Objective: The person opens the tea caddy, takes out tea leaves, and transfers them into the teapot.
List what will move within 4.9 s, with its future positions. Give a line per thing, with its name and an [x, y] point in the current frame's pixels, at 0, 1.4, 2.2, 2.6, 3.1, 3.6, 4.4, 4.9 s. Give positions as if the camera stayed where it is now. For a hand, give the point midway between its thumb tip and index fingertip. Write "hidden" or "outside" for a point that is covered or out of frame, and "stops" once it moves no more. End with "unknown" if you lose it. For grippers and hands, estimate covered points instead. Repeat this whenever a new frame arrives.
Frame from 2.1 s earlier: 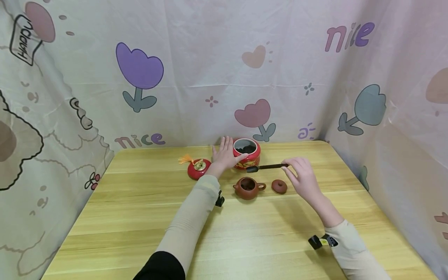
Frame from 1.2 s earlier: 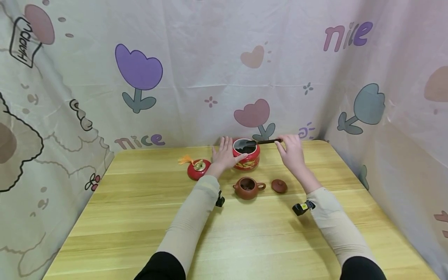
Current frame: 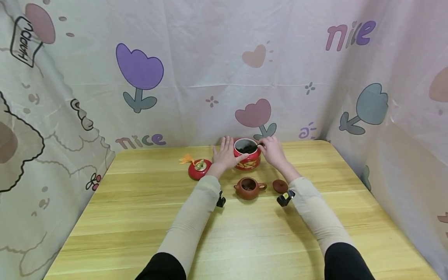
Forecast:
dark wooden tea scoop: [257, 146] [261, 146] [265, 146] [270, 147] [274, 151] [274, 160] [271, 175] [269, 177]
right hand: [255, 145] [269, 145] [276, 145] [282, 146] [288, 151] [289, 160] [283, 172] [278, 176]

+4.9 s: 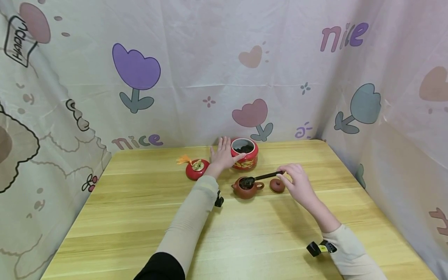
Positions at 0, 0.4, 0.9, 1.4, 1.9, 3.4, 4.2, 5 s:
dark wooden tea scoop: [266, 176] [265, 176] [267, 169] [279, 158] [291, 158] [298, 164] stops
right hand: [275, 175] [271, 175] [280, 169] [292, 162] [299, 164] [305, 172] [305, 177] [303, 171]

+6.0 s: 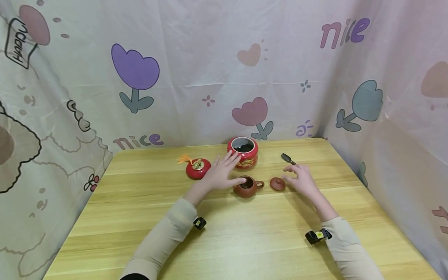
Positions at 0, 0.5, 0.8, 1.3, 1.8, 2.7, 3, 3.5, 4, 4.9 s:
brown clay teapot lid: [277, 184] [277, 184] [277, 184] [277, 183] [273, 176] [252, 178] [247, 180] stops
left hand: [239, 168] [241, 182] stops
right hand: [281, 174] [276, 180] [276, 182] [275, 182] [271, 176] [248, 176] [244, 178] [242, 180] [242, 180] [249, 176]

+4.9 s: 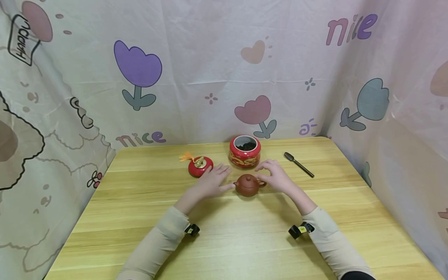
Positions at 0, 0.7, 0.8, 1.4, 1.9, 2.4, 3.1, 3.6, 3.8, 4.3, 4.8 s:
red tea caddy lid with gold tassel: [200, 166] [200, 166] [200, 166] [202, 166] [202, 166] [202, 166] [202, 165] [205, 161] [207, 158] [214, 150] [222, 146]
left hand: [229, 178] [207, 165] [204, 165] [194, 162] [194, 165] [194, 165] [195, 163] [196, 159] [198, 155] [206, 147] [215, 143]
right hand: [251, 175] [262, 157] [262, 155] [256, 149] [252, 147] stops

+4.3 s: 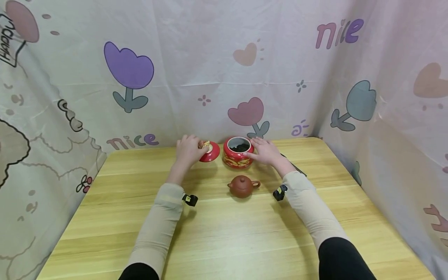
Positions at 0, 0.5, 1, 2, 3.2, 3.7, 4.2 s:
red tea caddy lid with gold tassel: [208, 152] [215, 147] [226, 144] [238, 143] stops
left hand: [200, 149] [209, 145] [219, 141] [233, 139] stops

